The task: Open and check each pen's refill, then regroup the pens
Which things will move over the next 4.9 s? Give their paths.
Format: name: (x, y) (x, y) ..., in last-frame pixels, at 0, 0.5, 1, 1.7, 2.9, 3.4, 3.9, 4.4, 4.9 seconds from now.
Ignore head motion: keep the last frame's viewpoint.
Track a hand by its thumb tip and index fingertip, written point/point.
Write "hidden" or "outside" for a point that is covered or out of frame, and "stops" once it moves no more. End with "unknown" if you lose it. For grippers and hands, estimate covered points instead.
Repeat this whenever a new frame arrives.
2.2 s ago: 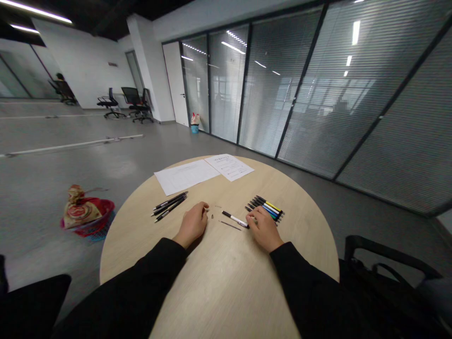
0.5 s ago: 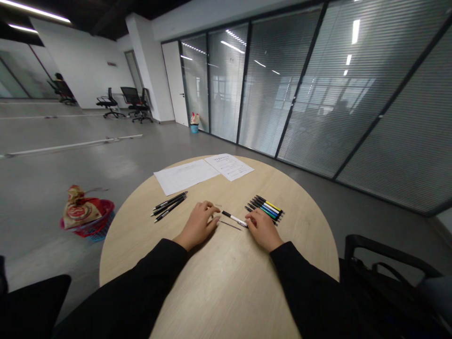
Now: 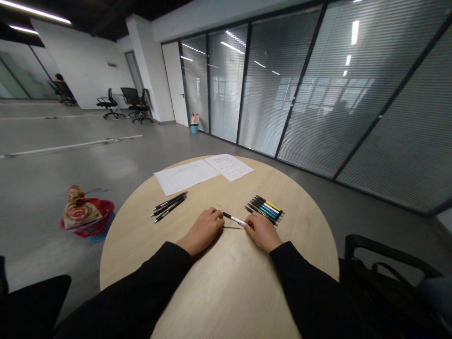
white pen with black grip: (237, 220) (240, 215) (245, 206) (242, 208) (236, 214) (235, 216) (240, 211) stops
thin pen refill: (231, 227) (226, 217) (215, 204) (217, 207) (219, 212) hidden hidden hidden hidden
small pen spring: (218, 206) (218, 206) hidden hidden hidden hidden hidden hidden (209, 213)
left hand: (225, 225)/(223, 229) (218, 218)/(220, 222) (209, 211)/(212, 209) (208, 211)/(213, 210) (216, 212)/(218, 213) (219, 213)/(219, 215) (223, 222)/(224, 206) (215, 215)/(218, 212) (204, 210)/(207, 212)
right hand: (246, 225)/(246, 227) (251, 220)/(249, 220) (256, 213)/(250, 209) (257, 212)/(250, 209) (250, 218)/(244, 217) (249, 219)/(243, 219) (252, 216)/(246, 214) stops

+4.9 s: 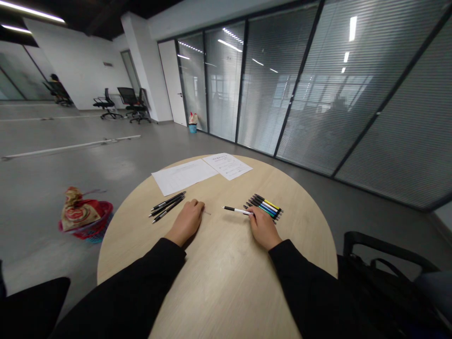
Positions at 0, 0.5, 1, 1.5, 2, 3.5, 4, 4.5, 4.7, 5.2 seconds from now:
small pen spring: (208, 213) (208, 211) (211, 211) (213, 211) (216, 211) (217, 213) hidden hidden hidden hidden
left hand: (202, 210)/(206, 211) (203, 211)/(205, 212) (211, 210)/(211, 216) (207, 208)/(209, 210) (211, 213)/(214, 213) (216, 214)/(217, 216) (198, 214)/(207, 209) (204, 213)/(203, 213) (205, 214)/(204, 213) (208, 215)/(211, 214)

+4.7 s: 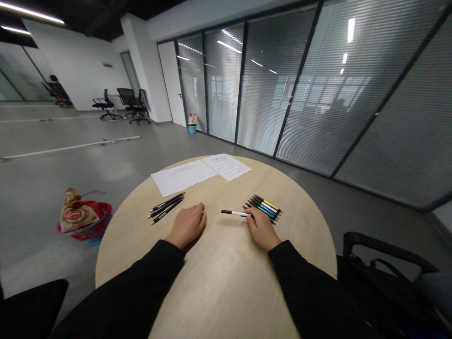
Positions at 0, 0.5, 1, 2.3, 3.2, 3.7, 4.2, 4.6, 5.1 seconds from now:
left hand: (205, 215)/(203, 214) (208, 216)/(210, 215) (213, 209)/(211, 220) (216, 209)/(210, 226) (219, 216)/(217, 213) (219, 218)/(215, 219) (216, 210)/(211, 226) (220, 222)/(216, 217) (217, 212)/(211, 225)

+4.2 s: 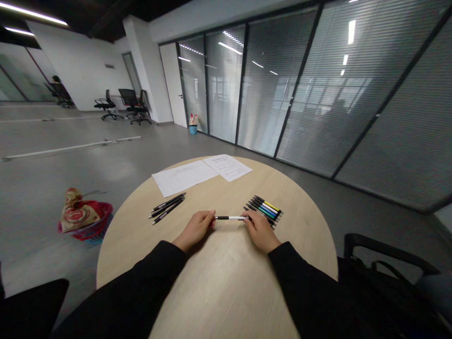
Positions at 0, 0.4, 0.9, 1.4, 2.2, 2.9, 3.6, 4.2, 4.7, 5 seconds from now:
white pen with black grip: (232, 218) (232, 217) (232, 217) (232, 216) (228, 217) (225, 219) stops
small metal pen tip cone: (215, 218) (215, 217) (215, 217) (215, 216) (213, 210) (224, 199) (225, 199) (222, 199) (221, 200) (218, 200)
left hand: (217, 211)/(212, 227) (221, 222)/(217, 217) (218, 213)/(212, 226) (217, 211)/(214, 225) (218, 211)/(213, 216) (227, 220)/(225, 222) (228, 222)/(224, 228) stops
right hand: (245, 219)/(240, 219) (246, 219)/(240, 219) (246, 219)/(240, 218) (246, 219)/(240, 219) (241, 225)/(236, 224) (225, 247)/(217, 240) (225, 245)/(219, 242) (226, 245)/(218, 236) (225, 243)/(222, 242) (227, 242)/(223, 243)

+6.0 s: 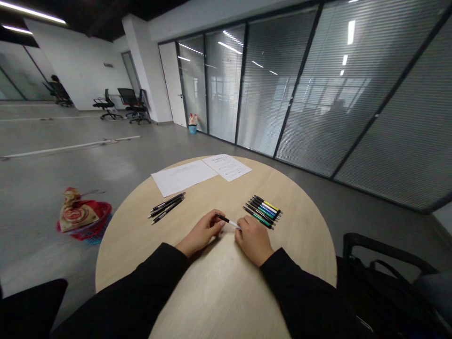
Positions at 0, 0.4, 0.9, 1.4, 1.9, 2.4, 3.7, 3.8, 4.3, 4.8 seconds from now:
white pen with black grip: (230, 222) (247, 217) (252, 219) (252, 219) (253, 218) (269, 231) stops
small metal pen tip cone: (218, 216) (235, 206) (240, 209) (240, 210) (241, 210) (241, 210) (241, 210) (241, 210) hidden hidden
black pen: (166, 212) (166, 212) (166, 212) (166, 212) (166, 212) (155, 221) (229, 225) (229, 224) (226, 213) (225, 213)
left hand: (227, 223)/(226, 220) (223, 220)/(221, 213) (222, 219)/(221, 215) (222, 219)/(221, 216) (197, 206)/(198, 206) (180, 205)/(180, 200) (221, 223)/(218, 221) (220, 222)/(217, 221) (214, 215)/(210, 213) (211, 214)/(209, 213)
right hand: (239, 230)/(239, 230) (254, 224)/(254, 224) (262, 224)/(260, 225) (260, 223)/(258, 223) (259, 223)/(259, 222) (253, 221)/(252, 224) (234, 231)/(230, 229) (235, 229)/(231, 227) (240, 214)/(236, 209) (238, 215)/(235, 213)

